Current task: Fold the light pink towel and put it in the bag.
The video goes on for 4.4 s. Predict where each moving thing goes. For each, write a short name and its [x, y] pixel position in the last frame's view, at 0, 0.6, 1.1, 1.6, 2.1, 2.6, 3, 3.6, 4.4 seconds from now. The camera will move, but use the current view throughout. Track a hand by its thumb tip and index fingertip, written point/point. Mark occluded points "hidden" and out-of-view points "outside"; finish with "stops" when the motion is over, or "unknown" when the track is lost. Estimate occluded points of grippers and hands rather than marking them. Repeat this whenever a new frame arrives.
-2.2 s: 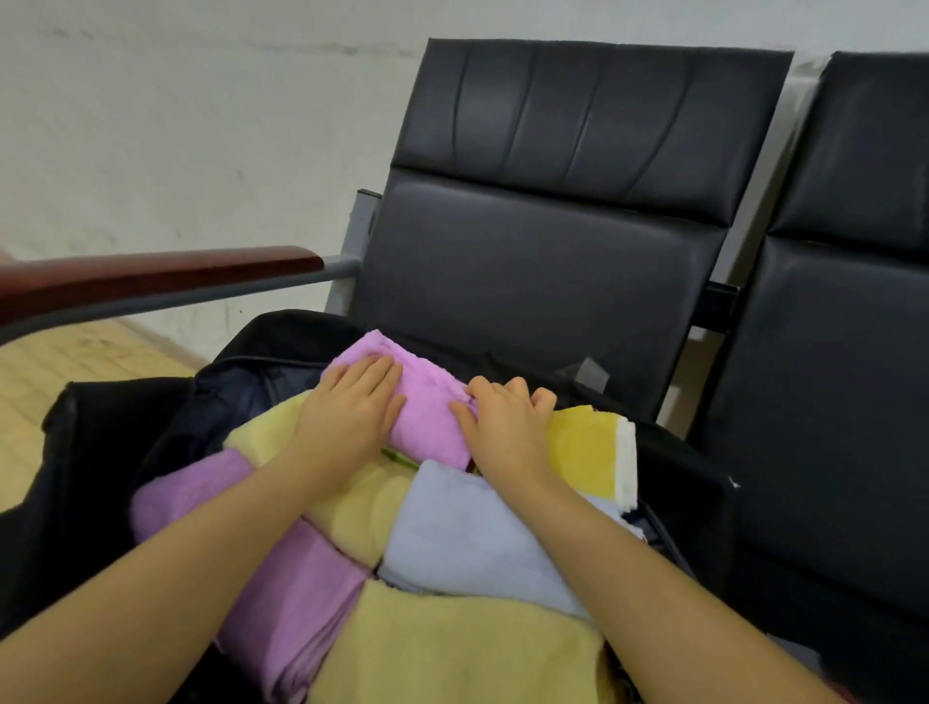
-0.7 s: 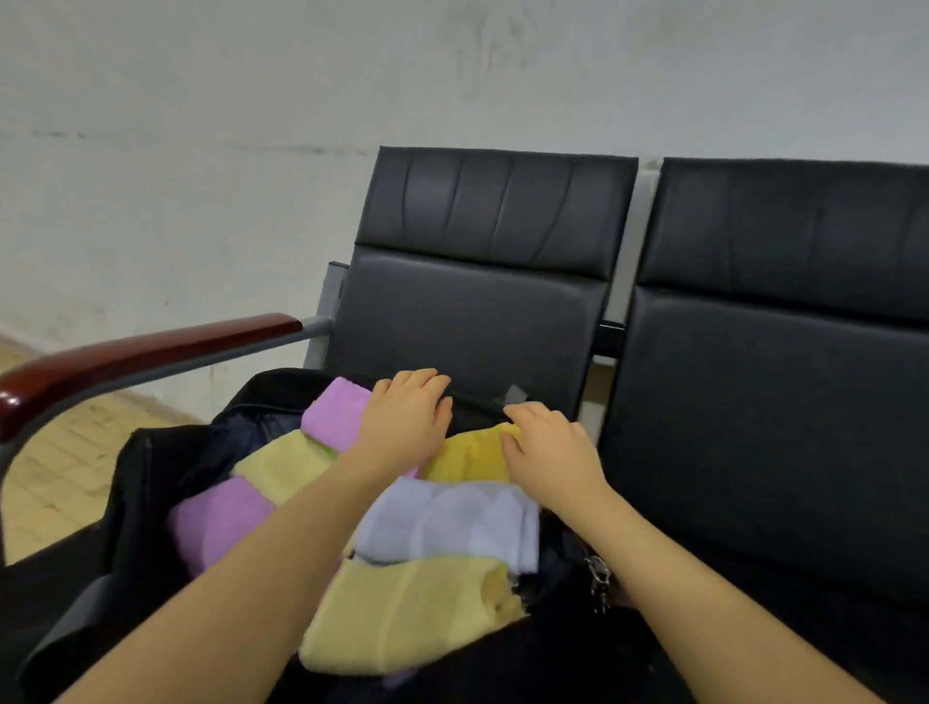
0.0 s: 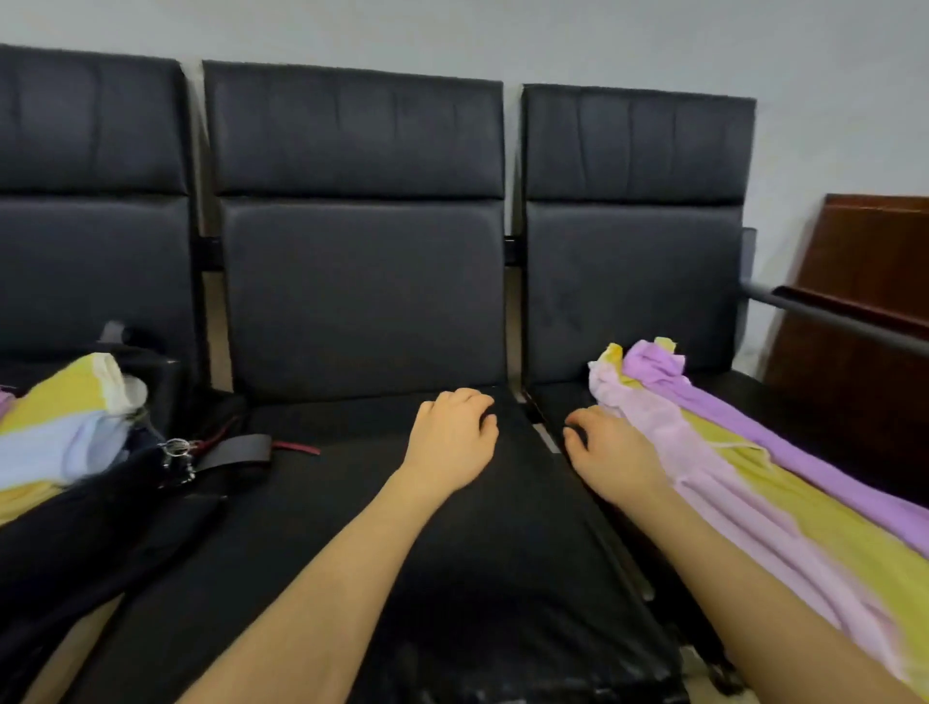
light pink towel: [711, 486] [711, 486] [706, 494] [630, 499] [469, 511] [480, 539] [467, 521] [468, 540] [477, 525]
left hand: [492, 409]/[495, 388] [687, 480]/[687, 462] [660, 430]/[674, 412] [550, 402]/[556, 419] [366, 432]/[362, 438] [405, 523]/[396, 530] [393, 492]/[396, 467] [398, 518]/[405, 518] [411, 495]/[402, 498]
right hand: [570, 427]/[566, 427] [710, 478]/[719, 457] [687, 439]/[685, 442] [596, 438]/[602, 417] [465, 449]/[466, 453] [491, 439]/[481, 435] [476, 458]/[459, 460] [429, 506]/[427, 500] [467, 472]/[465, 472]

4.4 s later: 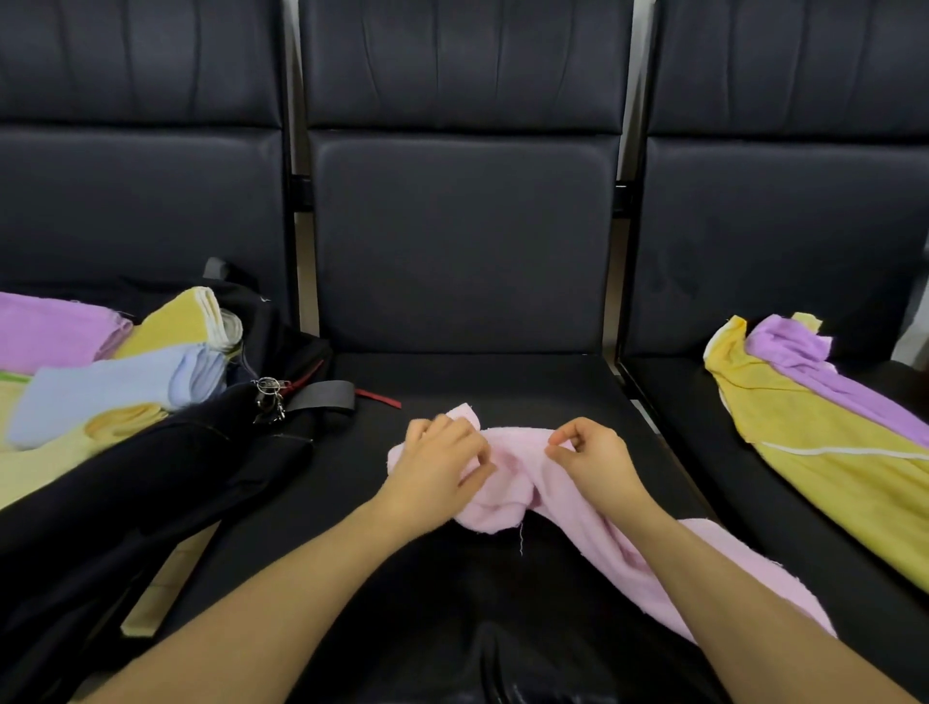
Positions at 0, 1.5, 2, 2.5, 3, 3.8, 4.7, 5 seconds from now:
light pink towel: [566, 508] [540, 512] [527, 504] [507, 498] [511, 438] [511, 357] [493, 341] [490, 344]
left hand: [493, 465]/[481, 465] [420, 353]/[430, 353] [419, 374]/[432, 326] [373, 338]/[393, 321] [373, 274]/[366, 215] [201, 69]/[216, 37] [214, 73]/[215, 65] [245, 135]/[258, 71]
right hand: [552, 445]/[551, 446] [611, 369]/[605, 352] [586, 373]/[583, 339] [600, 360]/[605, 329] [653, 252]/[644, 237] [780, 37]/outside [784, 72]/[760, 49] [788, 71]/[782, 48]

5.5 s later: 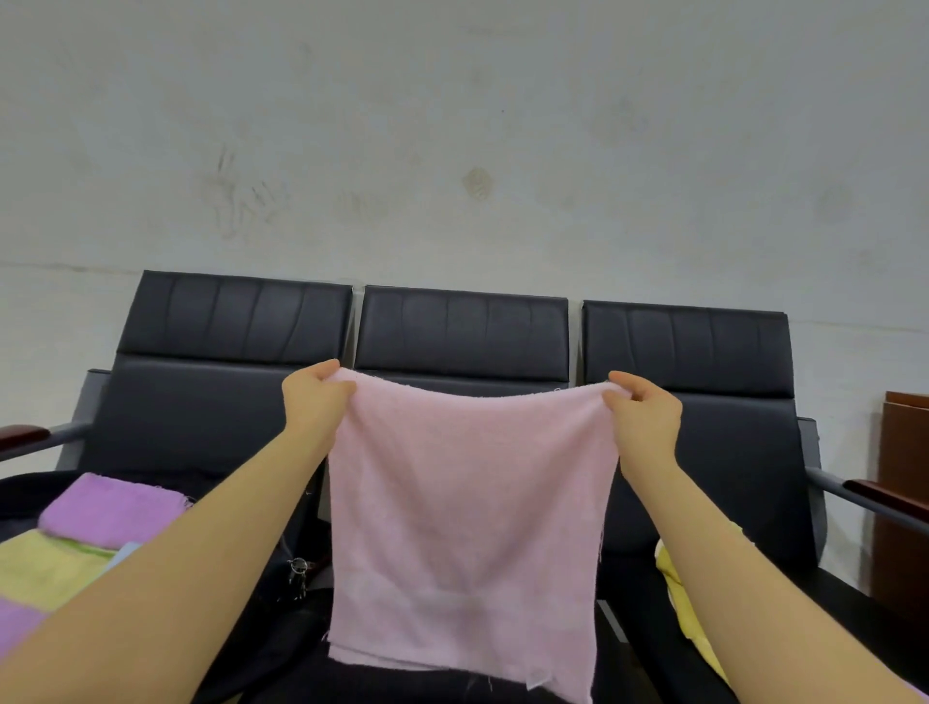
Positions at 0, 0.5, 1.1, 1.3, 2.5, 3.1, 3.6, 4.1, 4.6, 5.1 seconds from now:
light pink towel: [467, 525] [458, 561] [471, 566] [476, 576] [478, 457] [480, 609] [480, 632] [479, 630] [476, 655] [471, 683]
left hand: [348, 387]/[334, 362] [334, 388]/[328, 379] [325, 398]/[325, 373] [327, 406]/[334, 397] [375, 374]/[378, 375] [353, 546]/[360, 548] [378, 555]/[373, 557] [395, 595]/[389, 568] [426, 654]/[417, 606] [387, 653]/[371, 642]
right hand: [616, 398]/[616, 373] [615, 417]/[603, 399] [639, 420]/[637, 393] [637, 426]/[626, 425] [593, 389]/[586, 389] [601, 542]/[592, 541] [591, 563]/[585, 564] [546, 566]/[550, 544] [519, 644]/[514, 607] [514, 674]/[509, 641]

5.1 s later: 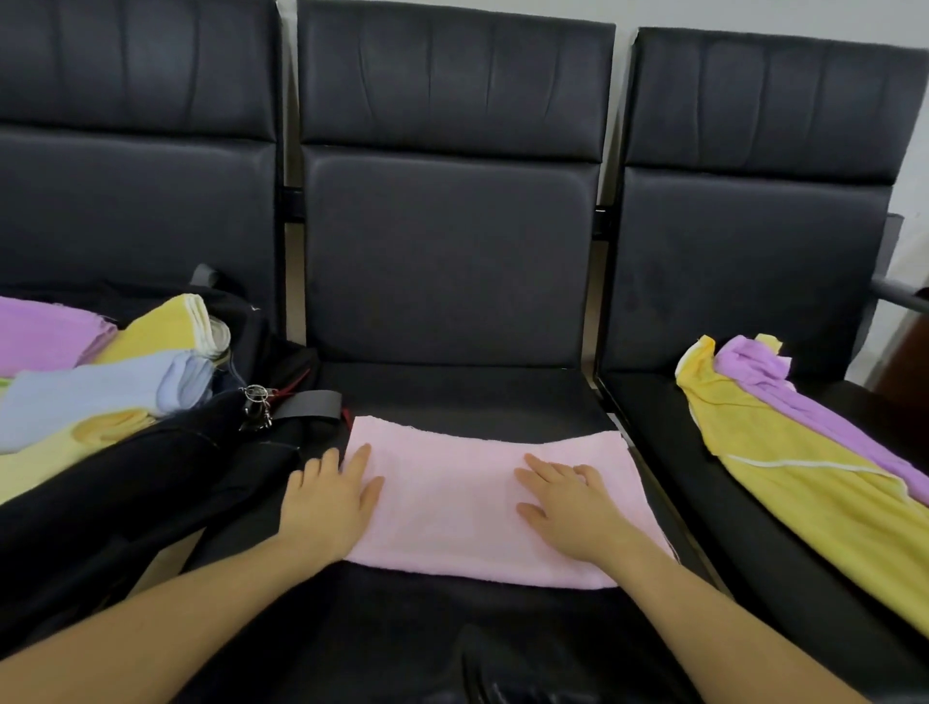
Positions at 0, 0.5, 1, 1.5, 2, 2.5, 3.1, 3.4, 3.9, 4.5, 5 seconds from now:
light pink towel: [472, 505] [473, 504] [451, 518] [524, 524] [498, 516] [477, 485] [475, 482] [473, 471] [477, 481] [472, 477] [456, 476]
left hand: [374, 481]/[358, 468] [368, 462]/[375, 426] [397, 430]/[406, 396] [545, 445]/[551, 420] [475, 513]/[468, 466] [458, 479]/[449, 436] [441, 551]/[443, 530] [452, 546]/[438, 510] [438, 497]/[432, 499] [416, 441]/[408, 447] [387, 447]/[389, 420]
right hand: [520, 497]/[514, 464] [487, 506]/[480, 463] [442, 506]/[440, 477] [600, 473]/[590, 461] [515, 496]/[521, 460] [494, 476]/[506, 434] [489, 547]/[482, 515] [497, 511]/[495, 506] [511, 555]/[518, 526] [526, 453]/[531, 445] [498, 447]/[507, 421]

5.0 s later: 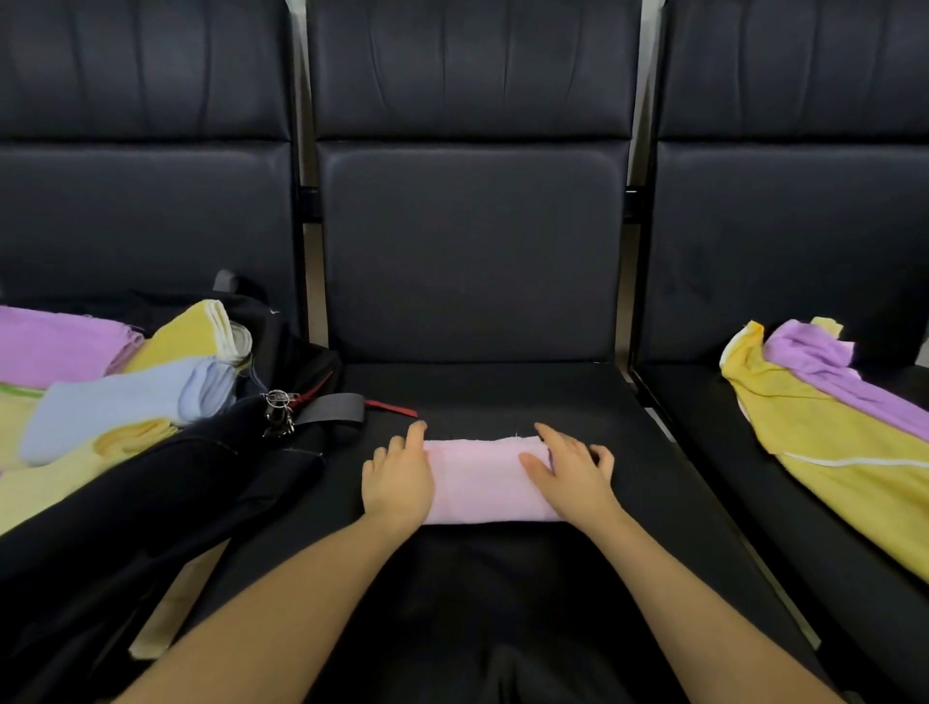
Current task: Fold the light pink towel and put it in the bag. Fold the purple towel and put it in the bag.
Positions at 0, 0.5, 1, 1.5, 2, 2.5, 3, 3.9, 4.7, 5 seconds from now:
light pink towel: [486, 480] [474, 500] [456, 508] [274, 392] [5, 352] outside outside outside hidden hidden
left hand: [413, 450]/[414, 421] [429, 461]/[422, 445] [407, 462]/[409, 433] [220, 377]/[223, 347] outside outside outside outside/[4, 344] [602, 398]/[603, 370] [778, 449]/[776, 429]
right hand: [530, 448]/[538, 420] [511, 472]/[517, 442] [505, 481]/[500, 453] [343, 345]/[348, 319] [53, 299]/[63, 289] [1, 360]/[42, 358] outside/[22, 396] [83, 374]/[101, 346] [685, 420]/[684, 410] [850, 478]/[860, 447]

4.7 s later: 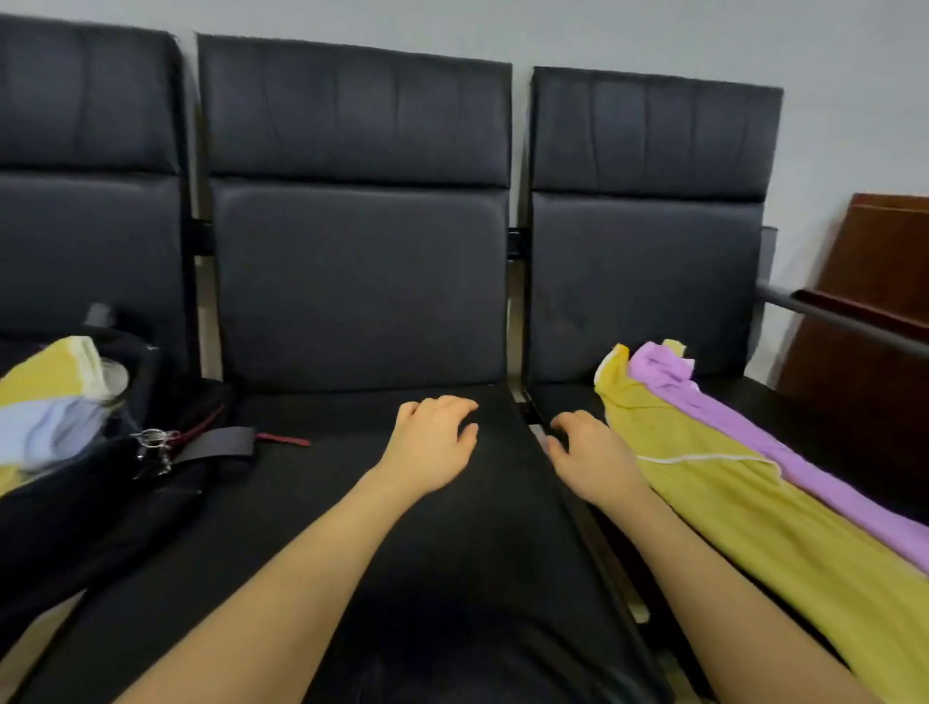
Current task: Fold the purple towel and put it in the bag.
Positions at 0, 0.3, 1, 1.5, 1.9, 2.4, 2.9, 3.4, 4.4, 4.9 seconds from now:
yellow towel with white trim: [769, 530] [769, 530] [769, 530] [762, 528] [763, 519] [783, 513] [747, 535] [676, 477] stops
purple towel: [784, 457] [784, 457] [784, 457] [784, 457] [784, 457] [784, 457] [827, 513] [869, 497] [778, 563] [608, 588]
left hand: [476, 418]/[480, 393] [622, 453]/[624, 437] [654, 494]/[647, 466] [663, 480]/[648, 480] [674, 453]/[661, 429] [660, 404]/[653, 433] [611, 448]/[604, 464] [740, 380]/[761, 361] [488, 380]/[492, 394] [332, 452]/[333, 452]
right hand: [548, 433]/[551, 425] [679, 474]/[689, 448] [686, 471]/[682, 447] [743, 465]/[743, 454] [735, 440]/[730, 450] [711, 425]/[707, 425] [753, 472]/[758, 469] [784, 397]/[773, 399] [566, 431]/[565, 422] [417, 502]/[411, 481]

